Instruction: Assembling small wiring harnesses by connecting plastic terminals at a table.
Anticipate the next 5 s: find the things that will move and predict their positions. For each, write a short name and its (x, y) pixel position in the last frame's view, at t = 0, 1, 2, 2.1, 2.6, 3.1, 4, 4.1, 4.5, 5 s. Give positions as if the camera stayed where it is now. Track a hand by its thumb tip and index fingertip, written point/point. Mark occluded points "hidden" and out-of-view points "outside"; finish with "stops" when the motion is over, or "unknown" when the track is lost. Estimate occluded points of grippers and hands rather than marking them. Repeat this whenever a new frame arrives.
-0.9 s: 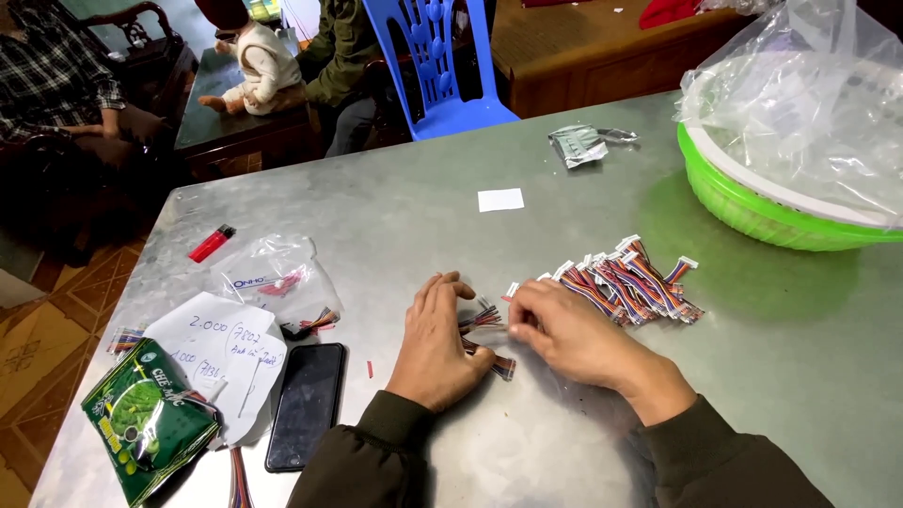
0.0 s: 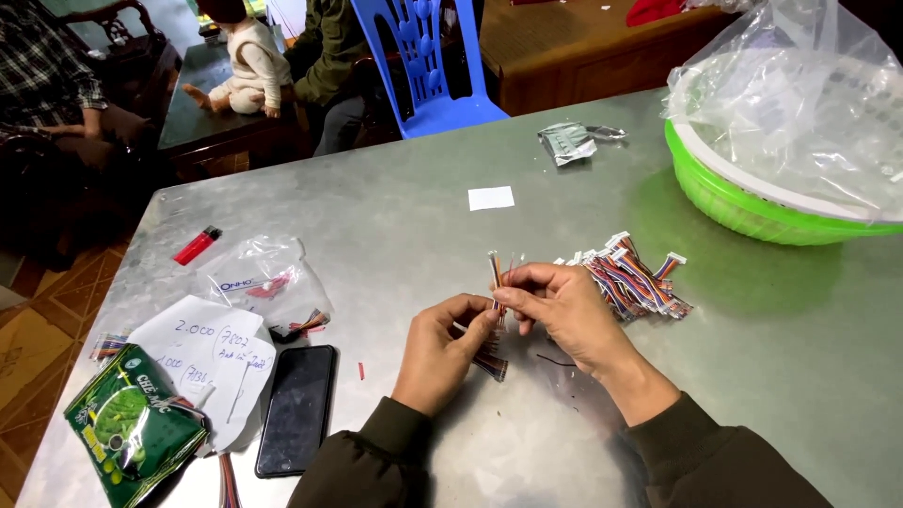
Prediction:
multicolored wire harness: (499, 282) (495, 287) (522, 273) (524, 273) (517, 281) (511, 290) (502, 292) (502, 293) (510, 287) (510, 290)
left hand: (497, 313)/(502, 315) (505, 317)/(509, 330) (483, 328)/(485, 325) (483, 330)/(484, 325) (472, 297)/(474, 279) (471, 296)/(475, 287) (476, 296)/(481, 289) (477, 295)/(482, 291) (483, 306)/(486, 289) (486, 308)/(487, 286)
right hand: (494, 292)/(493, 286) (539, 245)/(534, 266) (504, 291)/(504, 289) (502, 293)/(502, 287) (492, 296)/(498, 287) (490, 307)/(491, 298) (493, 310)/(493, 308) (493, 311)/(493, 309) (496, 309)/(500, 301) (499, 316)/(502, 307)

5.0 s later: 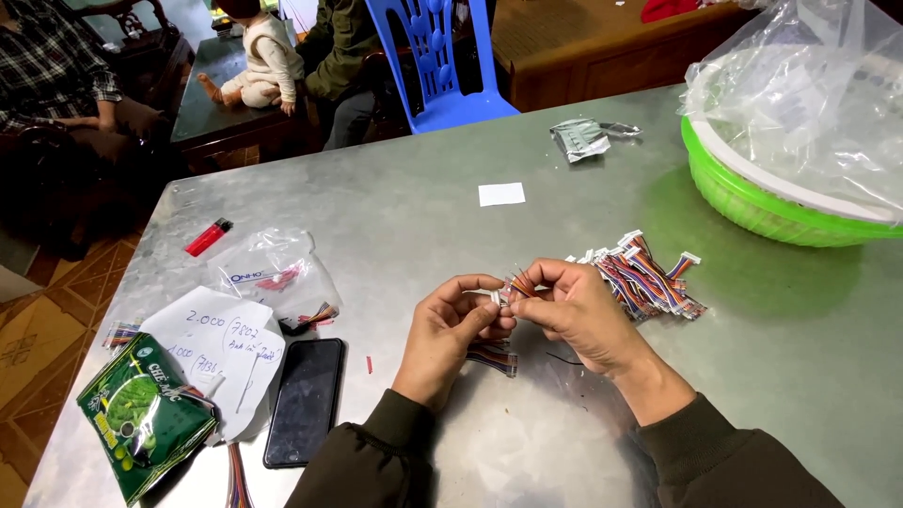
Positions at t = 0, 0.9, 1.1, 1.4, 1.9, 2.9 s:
left hand: (497, 305)/(498, 282) (491, 307)/(496, 287) (496, 298)/(497, 288) (497, 300)/(500, 289) (497, 308)/(497, 281) (499, 298)/(503, 302)

